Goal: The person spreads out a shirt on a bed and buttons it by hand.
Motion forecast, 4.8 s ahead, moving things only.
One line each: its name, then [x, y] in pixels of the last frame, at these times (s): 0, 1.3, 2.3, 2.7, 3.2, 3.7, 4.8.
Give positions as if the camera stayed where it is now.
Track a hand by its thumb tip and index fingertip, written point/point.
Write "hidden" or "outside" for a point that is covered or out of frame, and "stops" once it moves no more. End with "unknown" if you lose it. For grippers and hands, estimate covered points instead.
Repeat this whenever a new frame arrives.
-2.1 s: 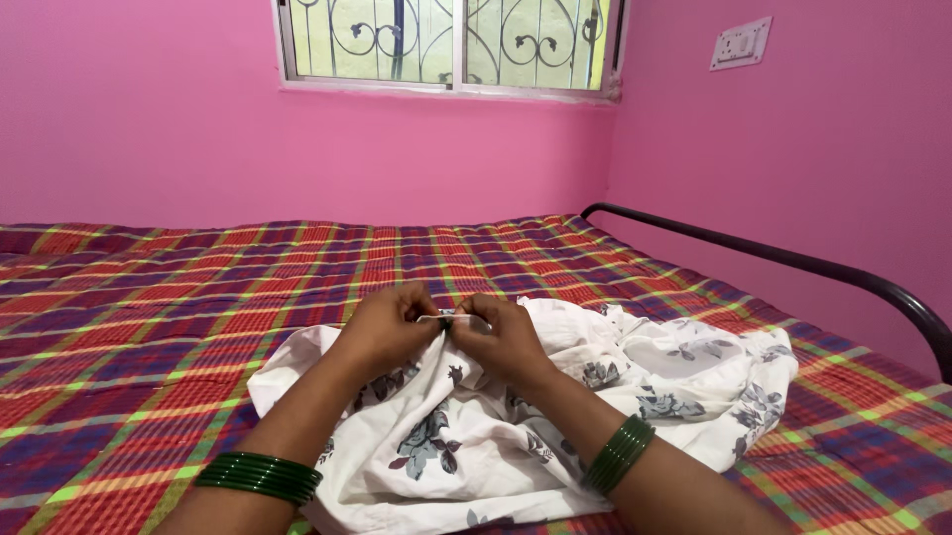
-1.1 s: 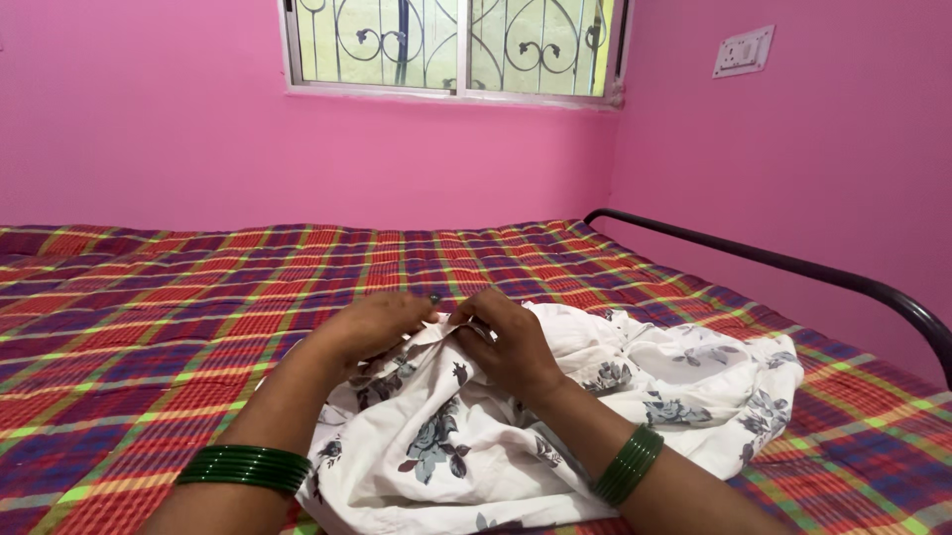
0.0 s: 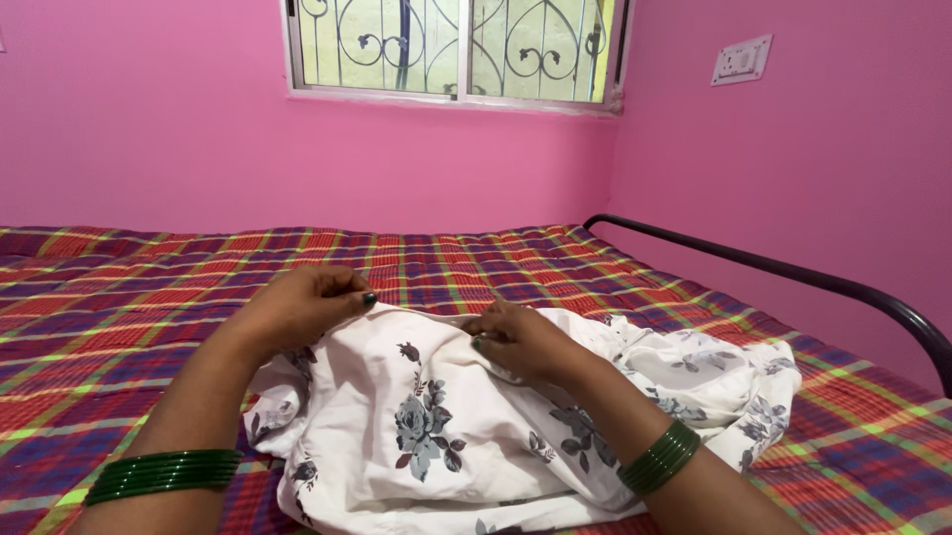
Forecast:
white floral shirt: [494, 416] [504, 416] [492, 389] [507, 442] [496, 423] stops
left hand: [366, 303]/[369, 303] [441, 386]/[432, 379] [432, 350]/[435, 336] [443, 364]/[447, 352] [430, 326]/[432, 313] [425, 331]/[412, 324] [428, 330]/[435, 322]
right hand: [477, 340]/[468, 331] [508, 360]/[485, 364] [521, 478]/[490, 480] [477, 399]/[467, 399] [464, 375]/[459, 371] [447, 356]/[445, 343] [463, 353]/[452, 338]

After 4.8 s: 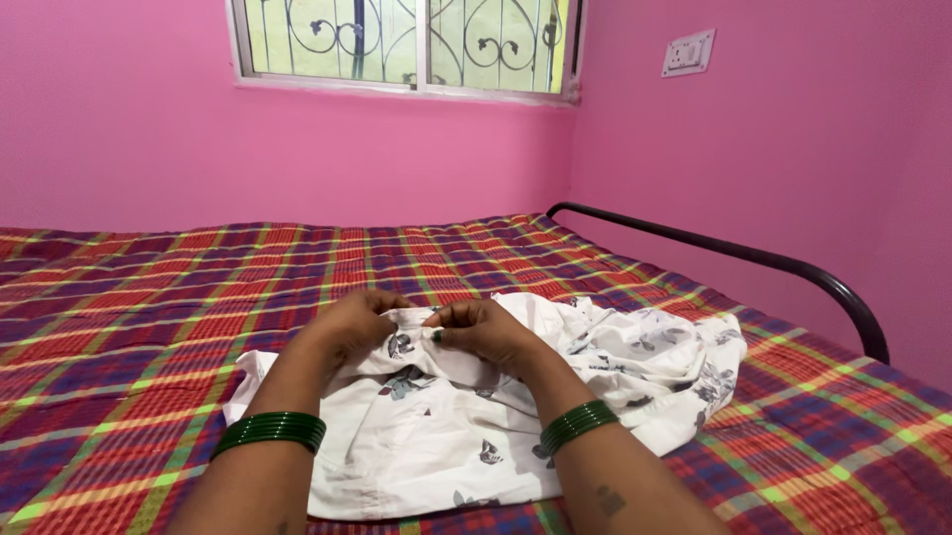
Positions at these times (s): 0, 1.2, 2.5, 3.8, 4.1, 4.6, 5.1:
left hand: [401, 321]/[408, 313] [420, 340]/[415, 349] [421, 342]/[415, 344] [418, 339]/[416, 341] [422, 338]/[422, 337] [427, 328]/[427, 328] [427, 320]/[428, 319]
right hand: [437, 341]/[425, 327] [439, 345]/[436, 337] [440, 342]/[444, 333] [439, 344]/[440, 335] [435, 338]/[439, 324] [437, 333]/[443, 330] [440, 323]/[449, 324]

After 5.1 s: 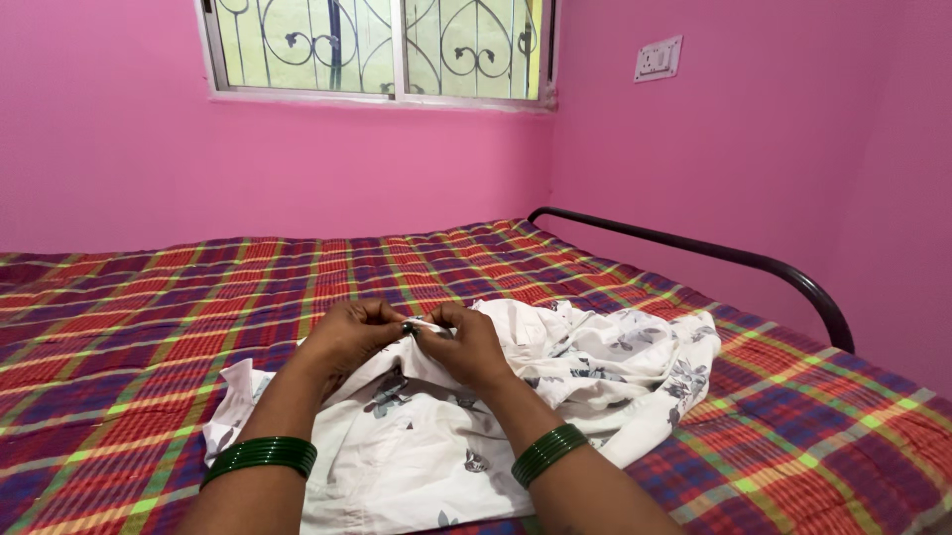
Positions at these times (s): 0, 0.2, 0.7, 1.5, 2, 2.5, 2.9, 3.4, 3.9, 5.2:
left hand: [405, 330]/[406, 329] [410, 329]/[409, 330] [405, 311]/[403, 329] [347, 305]/[355, 320] [344, 317]/[335, 320] [386, 318]/[383, 310] [392, 323]/[387, 321] [394, 317]/[392, 309] [400, 309]/[404, 306] [422, 317]/[420, 322]
right hand: [418, 332]/[428, 333] [423, 330]/[435, 323] [421, 325]/[426, 314] [427, 339]/[422, 321] [437, 327]/[439, 320] [457, 302]/[453, 283] [409, 357]/[406, 352] [429, 362]/[428, 337] [443, 325]/[431, 311] [441, 321]/[443, 315]

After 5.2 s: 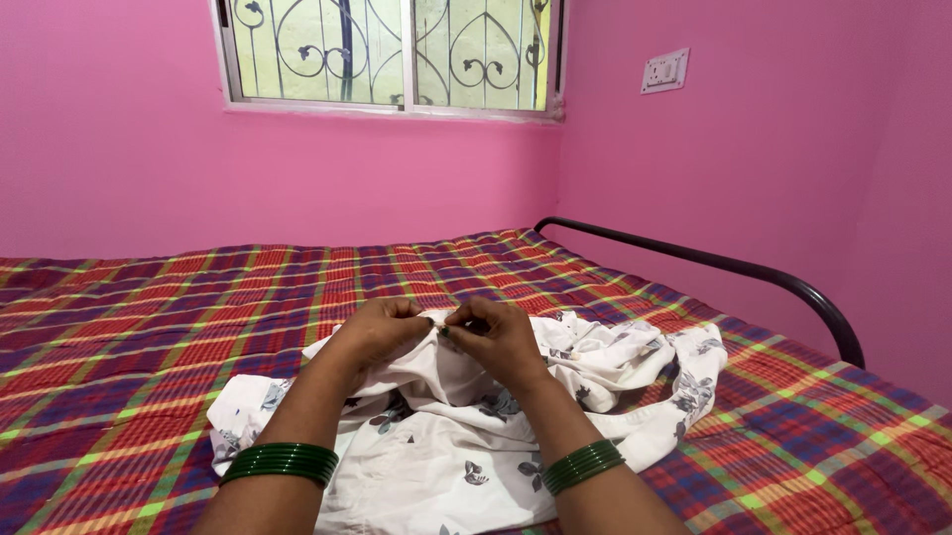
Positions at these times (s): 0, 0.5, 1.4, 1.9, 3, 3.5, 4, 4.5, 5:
left hand: [429, 327]/[427, 332] [429, 330]/[428, 335] [433, 342]/[434, 338] [435, 347]/[425, 349] [424, 327]/[429, 322] stops
right hand: [449, 331]/[451, 325] [445, 332]/[451, 326] [450, 337]/[450, 308] [447, 351]/[446, 348] [445, 331]/[444, 325] [441, 332]/[443, 329] [448, 335]/[446, 330] [442, 345]/[440, 334] [439, 334]/[439, 335]

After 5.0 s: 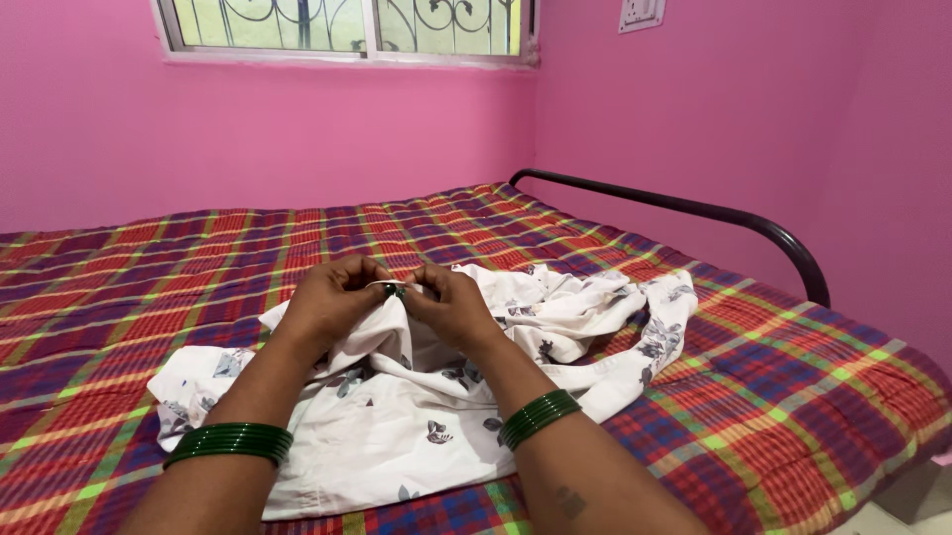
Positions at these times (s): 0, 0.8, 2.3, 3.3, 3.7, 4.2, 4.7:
right hand: [404, 293]/[404, 294] [413, 284]/[416, 273] [412, 297]/[414, 285] [407, 292]/[410, 280] [420, 285]/[415, 282] [416, 283]/[419, 274] [414, 292]/[415, 289]

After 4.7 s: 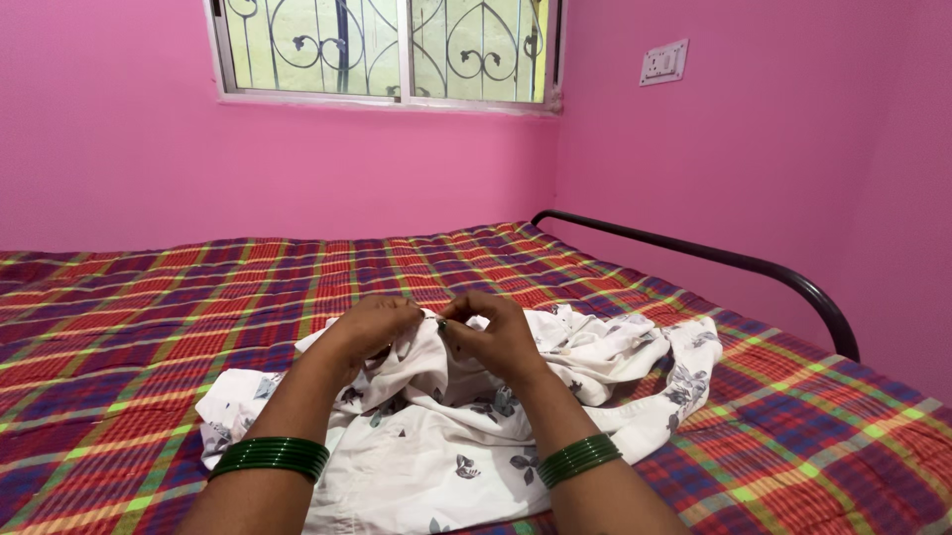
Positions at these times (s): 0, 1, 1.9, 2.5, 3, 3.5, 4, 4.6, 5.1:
left hand: [420, 317]/[415, 332] [418, 319]/[417, 329] [426, 327]/[423, 329] [425, 328]/[422, 330] [428, 324]/[423, 329] [427, 318]/[422, 322] [430, 309]/[433, 320] [420, 316]/[417, 331] [415, 318]/[423, 331]
right hand: [444, 326]/[445, 323] [438, 323]/[439, 315] [443, 324]/[436, 294] [440, 329]/[441, 326] [436, 329]/[444, 332] [433, 326]/[442, 325] [449, 319]/[461, 307] [444, 326]/[445, 314] [449, 335]/[435, 325]

